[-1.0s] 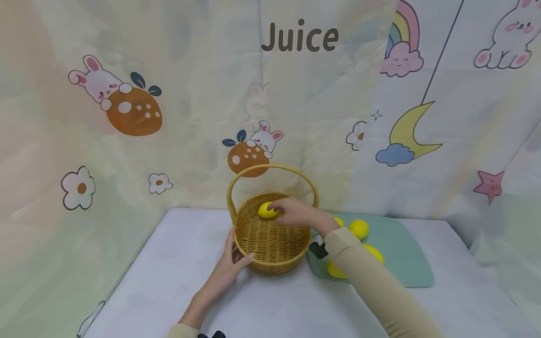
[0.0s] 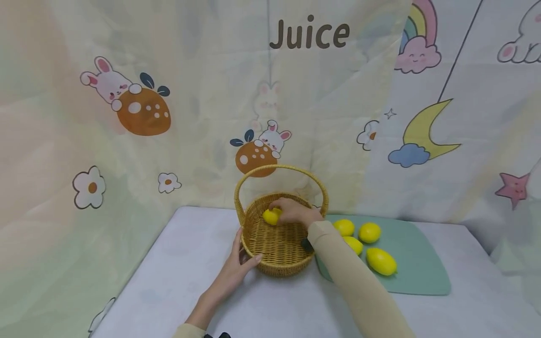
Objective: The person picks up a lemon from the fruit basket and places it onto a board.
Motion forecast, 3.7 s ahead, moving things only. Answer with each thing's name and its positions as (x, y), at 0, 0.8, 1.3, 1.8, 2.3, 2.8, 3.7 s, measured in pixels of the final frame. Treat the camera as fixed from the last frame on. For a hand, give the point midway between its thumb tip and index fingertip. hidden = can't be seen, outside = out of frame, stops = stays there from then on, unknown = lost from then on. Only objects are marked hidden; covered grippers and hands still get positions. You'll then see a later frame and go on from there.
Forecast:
yellow lemon: (272, 216) (279, 230) (280, 231) (292, 240) (327, 243) (368, 242) (388, 251)
right hand: (274, 218) (274, 232) (279, 235) (291, 244) (325, 246) (366, 244) (387, 253)

